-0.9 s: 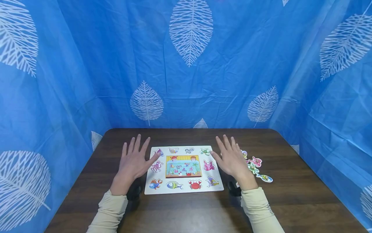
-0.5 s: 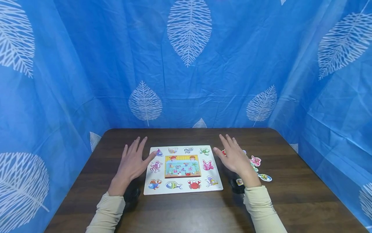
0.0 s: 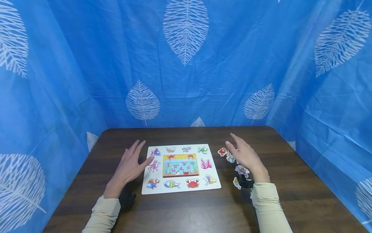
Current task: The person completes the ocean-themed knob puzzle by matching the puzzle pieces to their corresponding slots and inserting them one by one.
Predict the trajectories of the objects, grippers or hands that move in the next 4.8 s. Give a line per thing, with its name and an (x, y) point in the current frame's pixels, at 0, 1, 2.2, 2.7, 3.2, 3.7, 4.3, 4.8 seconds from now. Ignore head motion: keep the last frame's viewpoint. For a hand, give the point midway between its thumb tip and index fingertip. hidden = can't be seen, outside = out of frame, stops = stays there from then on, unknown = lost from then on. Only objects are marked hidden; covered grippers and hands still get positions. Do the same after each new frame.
pink octopus puzzle piece: (242, 170) (242, 170) (240, 170) (235, 168) (227, 167) (217, 163) (202, 162) (187, 161)
left hand: (149, 150) (148, 163) (150, 168) stops
right hand: (231, 138) (242, 163) (243, 172) (239, 170) (230, 169) (219, 164) (202, 162) (188, 162)

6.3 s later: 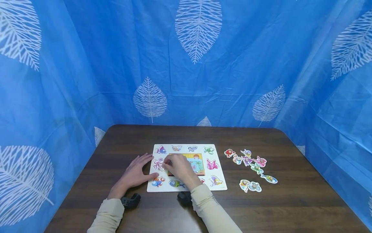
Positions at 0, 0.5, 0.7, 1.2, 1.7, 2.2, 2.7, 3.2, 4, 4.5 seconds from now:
right hand: (163, 166) (159, 165) (158, 165) (159, 166) (165, 162) (181, 154) (199, 151) (219, 151) (239, 158) (238, 158)

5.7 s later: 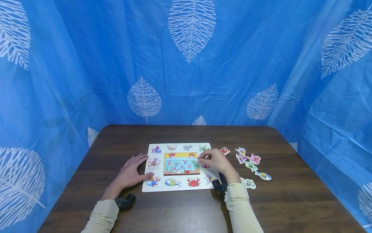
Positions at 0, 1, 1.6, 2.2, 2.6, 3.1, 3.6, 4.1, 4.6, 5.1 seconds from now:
orange and blue sea creature puzzle piece: (199, 162) (166, 179) (154, 182) stops
right hand: (199, 162) (165, 180) (155, 184) (153, 182) (152, 183) (152, 183) (152, 184) (151, 183) (151, 184) (156, 179)

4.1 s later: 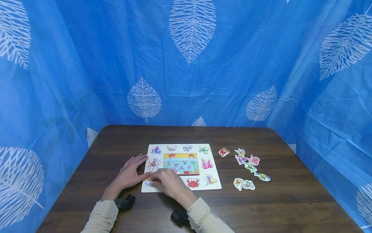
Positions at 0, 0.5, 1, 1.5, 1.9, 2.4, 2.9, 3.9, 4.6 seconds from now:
right hand: (151, 183) (151, 184) (156, 179) (171, 166) (183, 161) (199, 155) (216, 153) (243, 157) (257, 164)

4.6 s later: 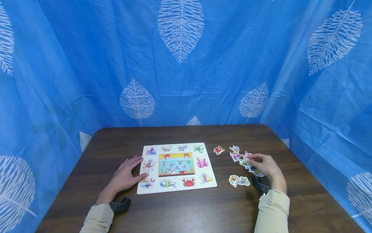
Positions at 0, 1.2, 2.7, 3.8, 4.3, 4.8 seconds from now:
blue and yellow striped fish puzzle piece: (257, 173) (249, 170) (238, 167) (224, 160) (218, 159) (210, 160)
right hand: (251, 160) (251, 171) (240, 167) (225, 160) (219, 159) (210, 161)

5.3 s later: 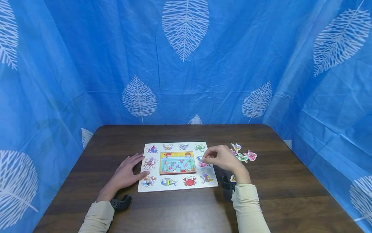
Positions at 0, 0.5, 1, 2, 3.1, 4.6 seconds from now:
blue and yellow striped fish puzzle piece: (204, 161) (197, 161) (188, 165) (168, 182) stops
right hand: (204, 162) (197, 162) (187, 166) (169, 183) (167, 184) (183, 172)

